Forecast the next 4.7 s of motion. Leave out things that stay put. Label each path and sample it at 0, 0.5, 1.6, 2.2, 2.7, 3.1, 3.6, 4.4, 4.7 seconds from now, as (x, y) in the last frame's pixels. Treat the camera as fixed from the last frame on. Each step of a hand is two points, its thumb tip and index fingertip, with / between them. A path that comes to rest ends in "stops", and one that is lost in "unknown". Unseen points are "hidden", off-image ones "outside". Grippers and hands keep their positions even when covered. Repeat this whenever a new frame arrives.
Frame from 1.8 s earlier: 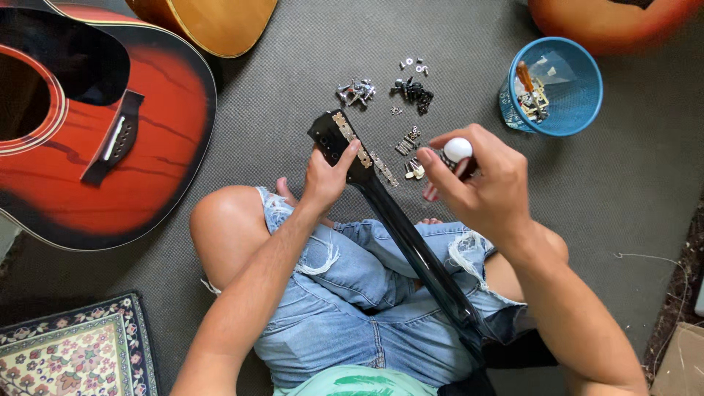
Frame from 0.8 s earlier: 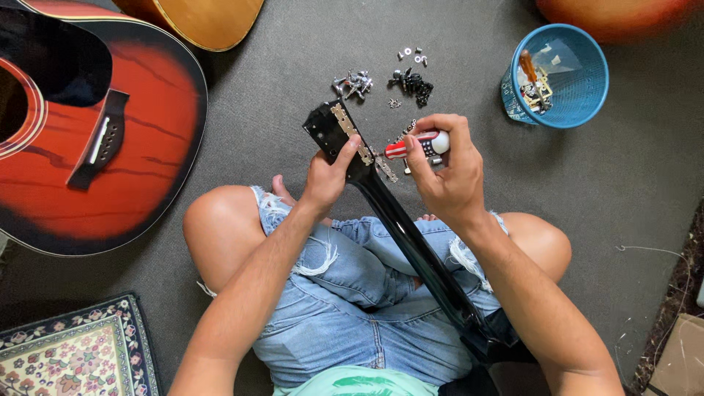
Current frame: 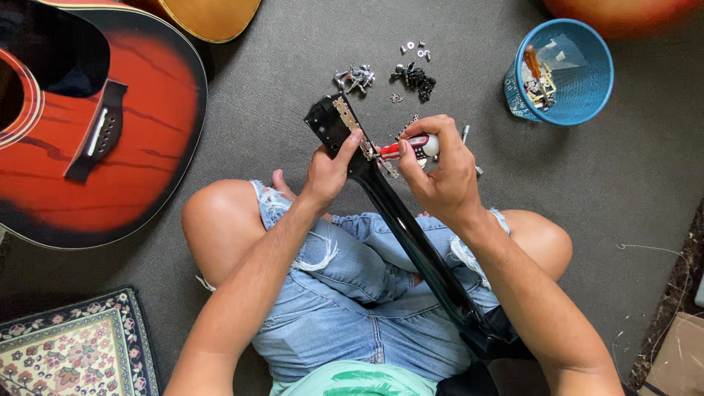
stars-and-stripes screwdriver: (409, 147) (399, 169) (393, 156) (390, 158) (389, 168) (390, 162) (389, 163) (392, 158) (388, 170)
left hand: (372, 127)/(367, 146) (361, 136)/(353, 158) (372, 158)/(350, 137) (372, 157)/(350, 138) (372, 160)/(350, 138) (372, 158)/(349, 140) stops
right hand: (406, 141)/(411, 133) (383, 172)/(380, 160) (380, 160)/(388, 148) (373, 160)/(382, 150) (376, 166)/(380, 160) (373, 161)/(382, 153) (376, 164)/(384, 154) (372, 159)/(386, 142) (373, 185)/(376, 157)

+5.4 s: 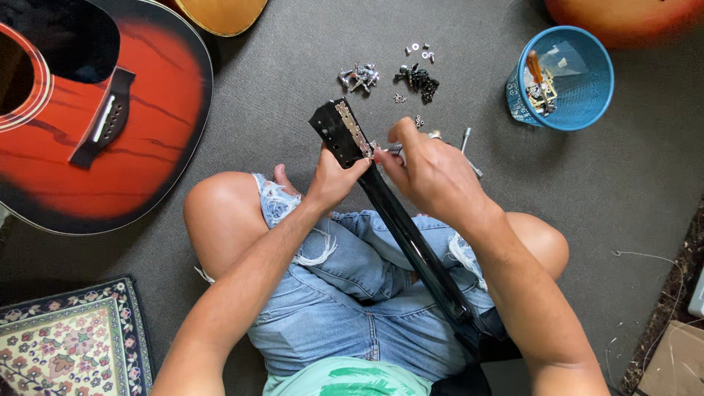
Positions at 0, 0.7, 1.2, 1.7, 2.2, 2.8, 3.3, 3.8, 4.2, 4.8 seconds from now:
stars-and-stripes screwdriver: (398, 155) (393, 159) (399, 152) (394, 158) (392, 164) (400, 155) (400, 158) (412, 133) (400, 156) (390, 159)
left hand: (371, 159)/(350, 142) (373, 158)/(352, 142) (370, 159)/(349, 142) (375, 158)/(353, 143) (379, 157)/(357, 143) (374, 158)/(347, 142) (365, 135)/(349, 131) stops
right hand: (382, 158)/(393, 139) (371, 159)/(387, 143) (385, 151)/(399, 136) (382, 166)/(387, 139) (372, 177)/(384, 147) (382, 161)/(396, 143) (380, 158)/(398, 142) (400, 143)/(410, 124) (384, 159)/(384, 149) (376, 162)/(377, 155)

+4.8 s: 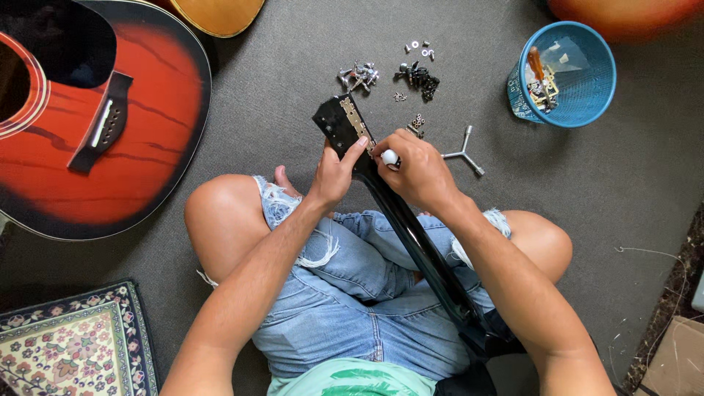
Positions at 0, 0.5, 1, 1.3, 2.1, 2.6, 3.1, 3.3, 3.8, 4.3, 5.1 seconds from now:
stars-and-stripes screwdriver: (392, 160) (402, 152) (427, 125) (424, 116) (432, 91) (434, 137) (403, 134) (402, 133) (394, 138) (380, 132) (374, 142)
left hand: (370, 132)/(357, 138) (371, 132)/(360, 142) (359, 135)/(344, 142) (360, 137)/(342, 142) (361, 132)/(348, 140) (368, 126)/(356, 142) (364, 140)/(354, 148) (366, 139)/(355, 150) (365, 141)/(354, 155) (361, 141)/(355, 155) (357, 146)/(352, 159)
right hand: (378, 163)/(379, 155) (386, 154)/(386, 147) (415, 134)/(415, 130) (415, 121)/(418, 121) (420, 101)/(423, 91) (434, 115)/(437, 116) (394, 130)/(407, 118) (393, 129)/(406, 117) (384, 136)/(395, 124) (364, 142)/(368, 119) (354, 151)/(366, 135)

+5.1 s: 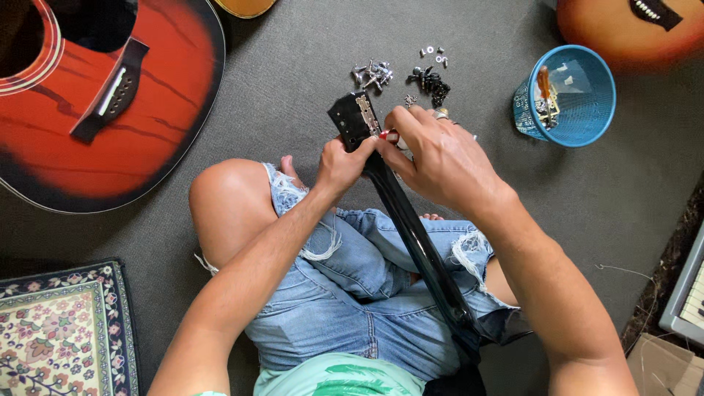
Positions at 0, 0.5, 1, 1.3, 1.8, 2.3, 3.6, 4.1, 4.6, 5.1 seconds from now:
stars-and-stripes screwdriver: (400, 140) (404, 130) (399, 137) (401, 132) (398, 139) (410, 132) (412, 131) (412, 131) (443, 119) (403, 143)
right hand: (380, 146)/(393, 131) (390, 131)/(401, 120) (388, 142)/(391, 118) (385, 135)/(393, 113) (388, 154)/(391, 117) (387, 131)/(403, 113) (396, 137)/(410, 109) (399, 145)/(413, 112) (430, 125)/(427, 113) (390, 142)/(390, 132)

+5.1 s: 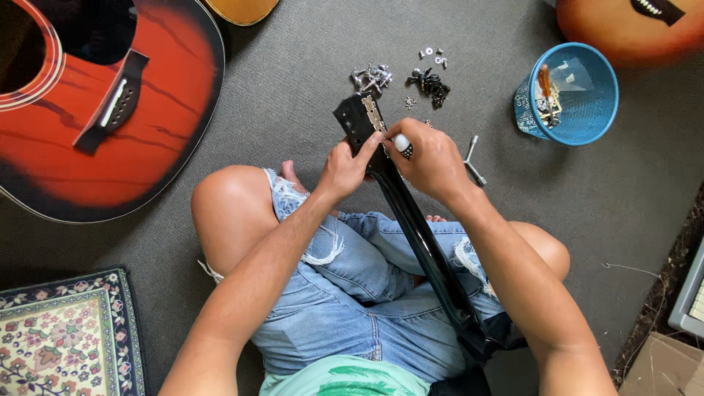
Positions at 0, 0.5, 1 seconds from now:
stars-and-stripes screwdriver: (404, 146) (414, 136) (440, 111)
left hand: (380, 135)/(371, 156) (376, 138)/(368, 157) (369, 131)/(350, 136)
right hand: (390, 146)/(390, 136) (393, 134)/(394, 125) (424, 114)/(422, 114)

